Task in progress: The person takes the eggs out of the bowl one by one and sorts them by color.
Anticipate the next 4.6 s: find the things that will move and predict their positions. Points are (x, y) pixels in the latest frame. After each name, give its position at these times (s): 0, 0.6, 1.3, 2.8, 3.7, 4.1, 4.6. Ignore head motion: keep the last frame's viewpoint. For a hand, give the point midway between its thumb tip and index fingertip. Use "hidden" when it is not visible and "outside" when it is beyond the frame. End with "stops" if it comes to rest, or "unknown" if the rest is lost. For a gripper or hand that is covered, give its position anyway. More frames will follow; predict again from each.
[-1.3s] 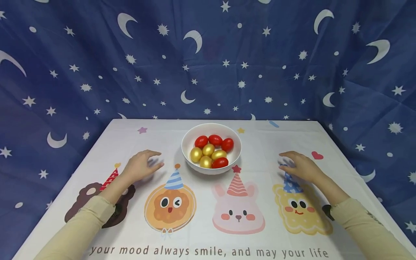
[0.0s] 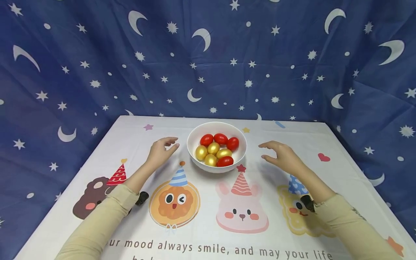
left hand: (178, 142) (186, 136) (189, 138) stops
right hand: (260, 152) (241, 144) (231, 137) (229, 147) (230, 145) (229, 144) (229, 142)

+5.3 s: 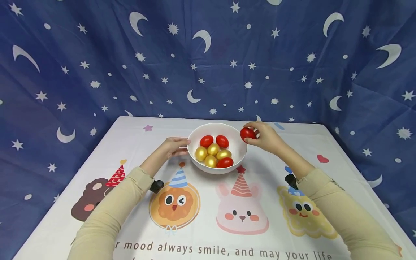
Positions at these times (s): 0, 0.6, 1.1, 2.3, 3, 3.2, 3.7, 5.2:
red egg: (248, 134) (254, 139) (254, 141) (252, 149) stops
right hand: (244, 134) (251, 137) (251, 138) (248, 145) (248, 144) (249, 143) (250, 140) (238, 135)

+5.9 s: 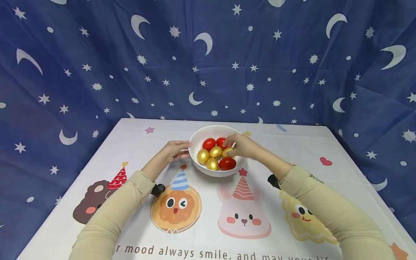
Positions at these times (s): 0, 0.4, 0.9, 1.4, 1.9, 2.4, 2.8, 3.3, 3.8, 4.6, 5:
red egg: (228, 164) (228, 164) (227, 165) (226, 163) (227, 162) (228, 158) (228, 155) (231, 155) (237, 154) (255, 149) (262, 149)
right hand: (224, 152) (221, 159) (218, 163) (221, 165) (222, 165) (224, 160) (224, 157) (225, 157) (231, 155) (250, 150) (256, 148)

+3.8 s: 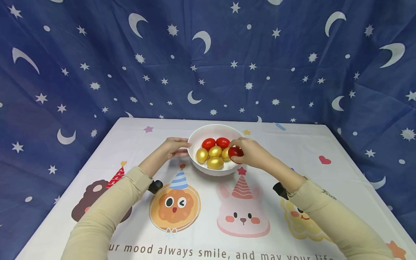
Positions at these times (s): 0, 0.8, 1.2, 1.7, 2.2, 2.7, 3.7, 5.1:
red egg: (236, 153) (254, 148) (260, 148) (267, 146) (266, 147) (266, 150) stops
right hand: (230, 154) (249, 149) (255, 147) (264, 143) (262, 143) (262, 146) (261, 145) (254, 135)

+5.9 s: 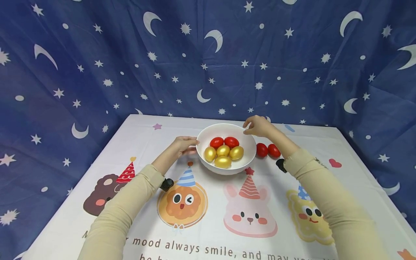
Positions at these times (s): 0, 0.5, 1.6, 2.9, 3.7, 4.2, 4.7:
red egg: (231, 142) (231, 142) (231, 142) (234, 143) (234, 145) (237, 145) (244, 145)
right hand: (243, 131) (232, 131) (225, 139) (227, 140) (226, 143) (231, 143) (239, 142)

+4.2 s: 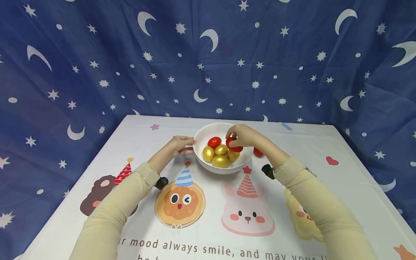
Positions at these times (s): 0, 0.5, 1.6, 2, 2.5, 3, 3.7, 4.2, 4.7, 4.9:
red egg: (234, 144) (240, 144) (283, 148) (288, 147) (286, 148) stops
right hand: (228, 143) (236, 141) (277, 143) (284, 142) (282, 144) (280, 146) (281, 143) (282, 140) unknown

